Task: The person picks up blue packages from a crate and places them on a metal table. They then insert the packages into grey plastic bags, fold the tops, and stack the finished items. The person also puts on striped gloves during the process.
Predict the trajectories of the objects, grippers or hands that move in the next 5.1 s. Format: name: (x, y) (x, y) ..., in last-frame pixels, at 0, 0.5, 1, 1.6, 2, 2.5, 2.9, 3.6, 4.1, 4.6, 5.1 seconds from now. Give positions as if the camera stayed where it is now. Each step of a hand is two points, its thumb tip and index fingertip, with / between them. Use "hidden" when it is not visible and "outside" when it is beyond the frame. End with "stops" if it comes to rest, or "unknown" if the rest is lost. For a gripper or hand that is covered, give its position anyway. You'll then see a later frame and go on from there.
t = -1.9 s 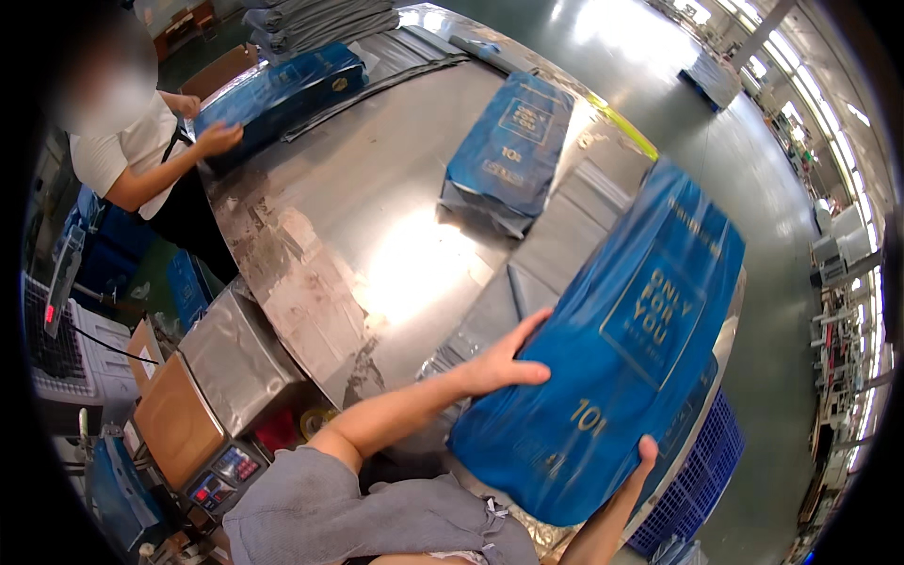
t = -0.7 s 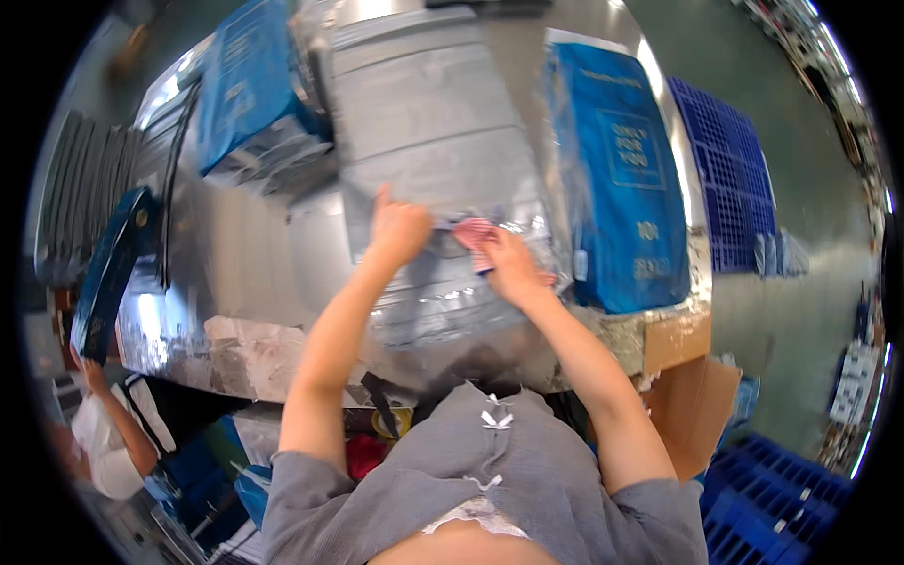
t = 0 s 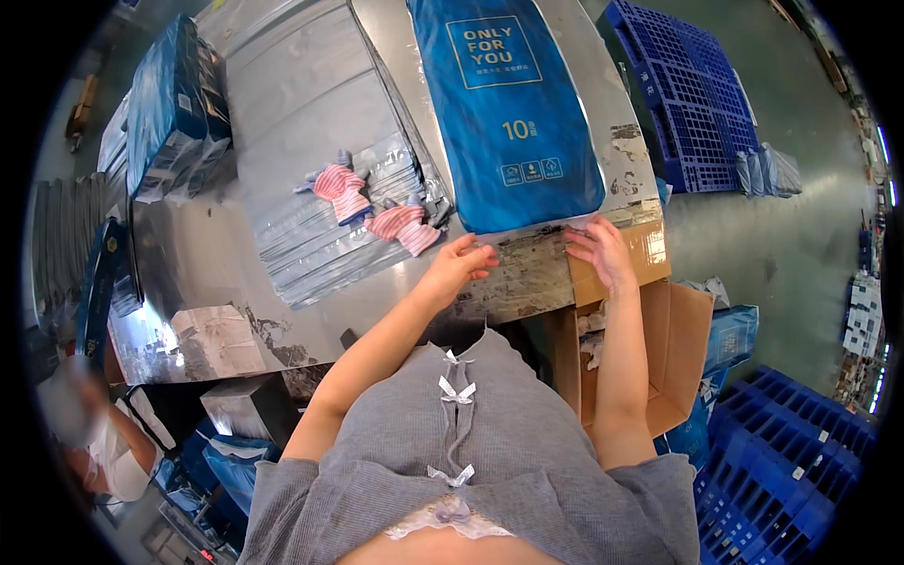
blue tissue package: (506, 99) (495, 97) (478, 105) (477, 137) (494, 230) (723, 286) (704, 383) (696, 424) hidden hidden hidden
left hand: (486, 246)/(486, 240) (457, 226)/(461, 233) (420, 232)/(422, 241) (363, 221)/(394, 210) (513, 277)/(529, 279) (620, 404)/(618, 399) (664, 388)/(662, 382) (651, 404)/(653, 380) (455, 356)/(465, 344) (370, 337)/(376, 329) (369, 353)/(344, 348)
right hand: (589, 222)/(580, 218) (573, 227)/(570, 224) (545, 238)/(546, 254) (576, 289)/(582, 310) (508, 449)/(517, 452) (476, 528)/(507, 522) outside (615, 456)/(633, 448) (642, 359)/(654, 344) (382, 211)/(372, 184) (356, 264)/(343, 272)

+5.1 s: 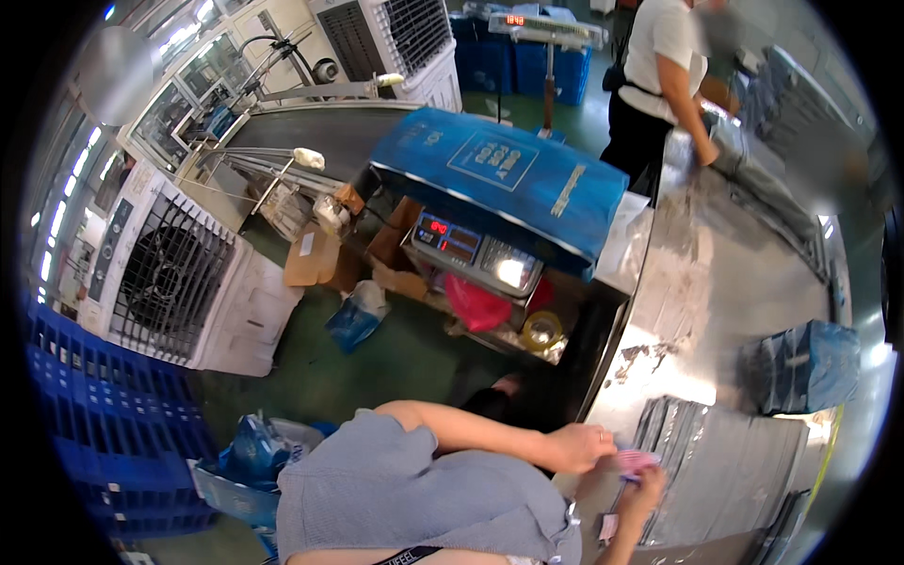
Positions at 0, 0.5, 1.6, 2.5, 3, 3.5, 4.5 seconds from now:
left hand: (591, 466)/(610, 453) (625, 426)/(635, 414) (552, 400)/(556, 394) (644, 344)/(660, 345) (661, 332)/(683, 311) (632, 357)/(647, 338) (603, 521)/(615, 519)
right hand: (636, 484)/(640, 474) (640, 449)/(633, 450) (573, 384)/(575, 381) (586, 403)/(591, 402) (567, 395)/(574, 396) (595, 372)/(602, 374) (598, 533)/(597, 532)

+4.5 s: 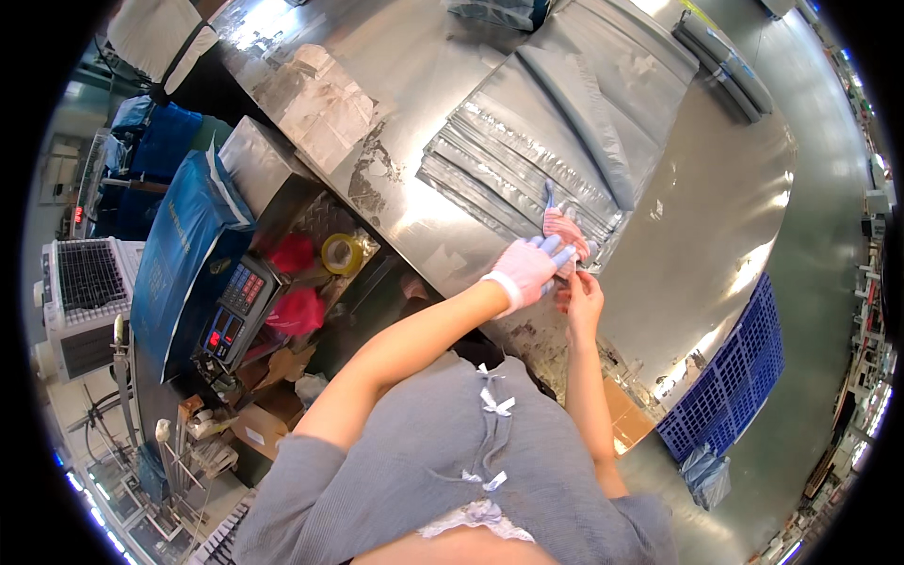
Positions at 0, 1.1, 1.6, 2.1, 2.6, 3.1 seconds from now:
grey plastic mailer bag: (565, 113) (565, 113) (565, 113) (565, 113) (588, 94) (593, 87)
left hand: (552, 271)/(558, 254) (487, 251)/(481, 247) (446, 276)/(447, 270) (534, 271)/(547, 248) (553, 190)/(559, 177) (517, 148)/(509, 118)
right hand: (574, 274)/(578, 271) (492, 161)/(466, 161) (488, 164)/(469, 140) (580, 162)/(518, 95) (567, 168)/(568, 168) (575, 206)/(567, 179)

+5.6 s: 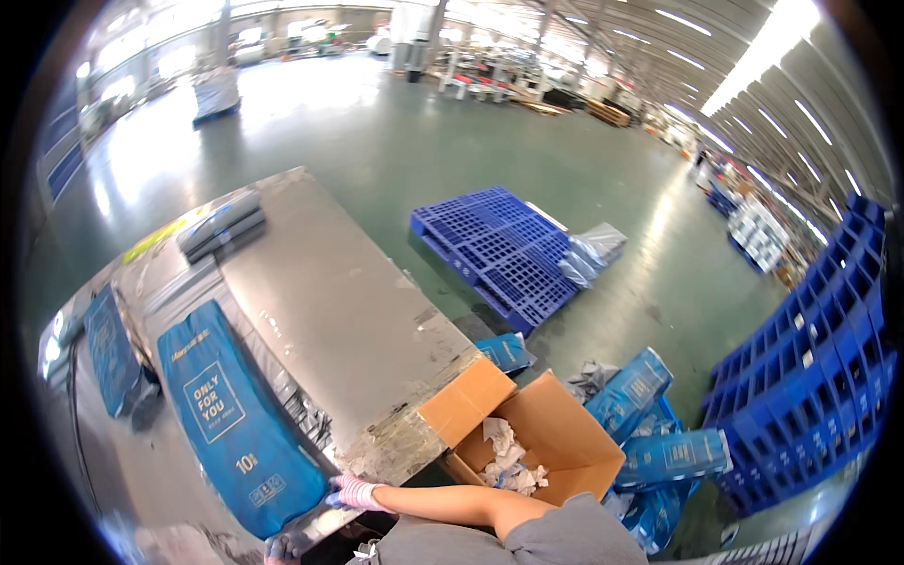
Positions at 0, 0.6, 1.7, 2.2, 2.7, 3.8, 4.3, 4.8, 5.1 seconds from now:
blue tissue package: (233, 421) (264, 475) (242, 485) (302, 469) (255, 468) hidden hidden hidden hidden
grey plastic mailer bag: (254, 346) (254, 346) (254, 346) (190, 369) (173, 366) (243, 453) (206, 430) (212, 499) (207, 510)
left hand: (277, 547)/(279, 547) (279, 524)/(272, 518) (251, 525)/(228, 501) (245, 489)/(238, 478) (191, 420)/(179, 411) outside (327, 513)/(322, 505) (303, 563)/(312, 560) (313, 562)/(315, 555)
right hand: (324, 499)/(324, 492) (324, 426)/(325, 423) (292, 437)/(300, 431) (266, 352)/(268, 357) (264, 355)/(263, 351) (411, 491)/(409, 491) (329, 479)/(326, 472) (362, 445)/(364, 443) (297, 554)/(284, 548)

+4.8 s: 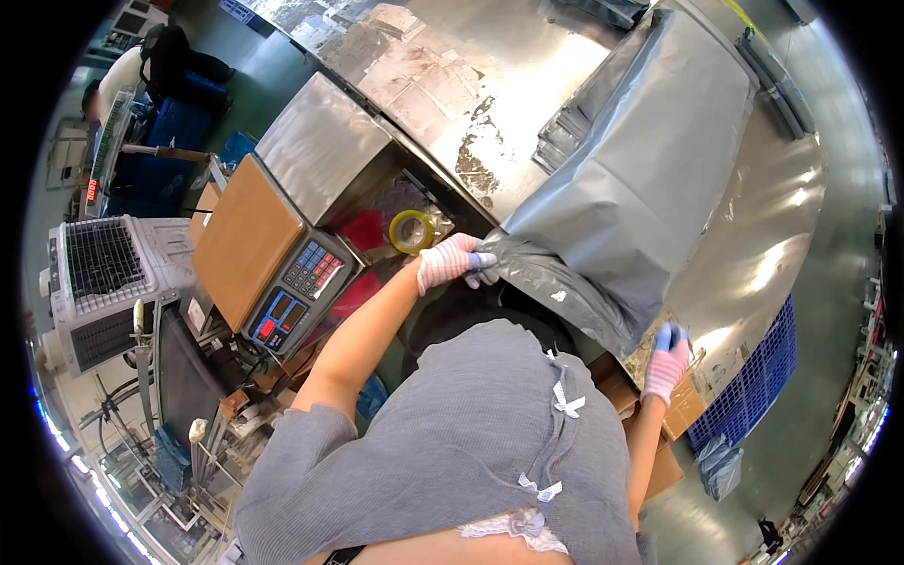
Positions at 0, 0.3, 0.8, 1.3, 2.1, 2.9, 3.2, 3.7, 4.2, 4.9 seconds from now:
grey plastic mailer bag: (636, 191) (630, 186) (629, 205) (618, 224) (642, 206) (673, 162) (676, 143) (673, 132) (686, 135) (781, 249)
left hand: (493, 256)/(498, 264) (495, 264)/(506, 266) (485, 257)/(498, 258) (463, 247)/(474, 238) (634, 250)/(670, 208) (525, 226)/(545, 214) (569, 145)/(565, 155) (541, 159)/(530, 153) (563, 161)/(557, 155) (735, 191)/(725, 165)
right hand: (658, 326)/(657, 325) (518, 260)/(519, 240) (575, 351)/(578, 349) (576, 480)/(578, 479) (623, 310)/(628, 316) (687, 291)/(683, 290) (691, 267)/(693, 262) (671, 225)/(692, 226) (699, 183)/(686, 190) (789, 298)/(780, 296)

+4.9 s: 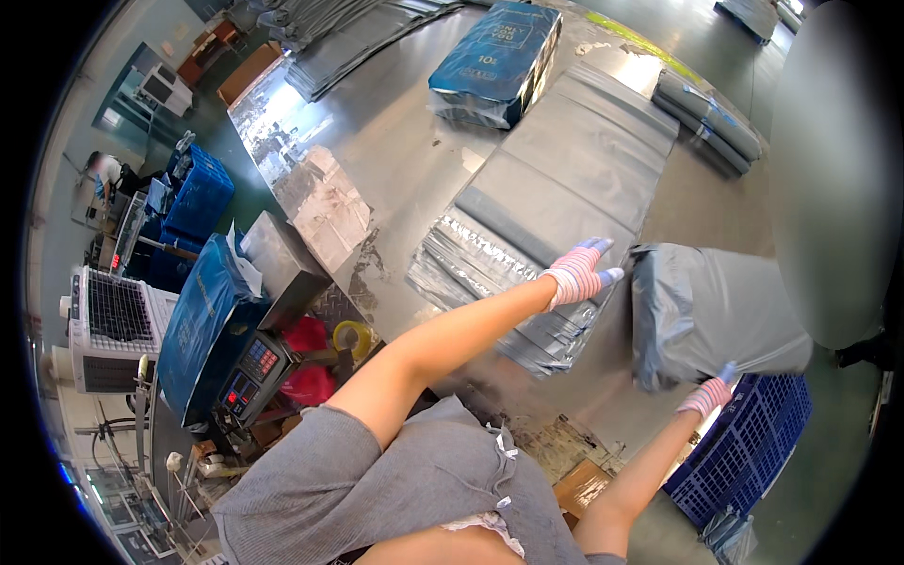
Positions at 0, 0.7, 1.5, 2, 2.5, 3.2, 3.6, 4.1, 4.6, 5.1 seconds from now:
blue tissue package: (497, 61) (497, 61) (492, 58) (460, 66) (418, 151) (452, 264) (451, 302) (439, 319) (413, 343) (453, 383)
left hand: (614, 271)/(607, 244) (496, 263)/(492, 252) (453, 94)/(456, 99) (404, 74)/(413, 87) (314, 172)/(325, 188) (396, 330)/(417, 333) (380, 346)/(400, 357) (385, 314)/(411, 326) (357, 330)/(373, 332) (394, 357)/(400, 362)
right hand: (735, 365)/(728, 365) (560, 279)/(575, 272) (536, 320)/(565, 300) (548, 159)/(550, 147) (490, 241)/(487, 242) (527, 339)/(521, 326) (522, 372)/(516, 374) (497, 360)/(484, 359) (437, 409)/(448, 393) (474, 466)/(489, 452)

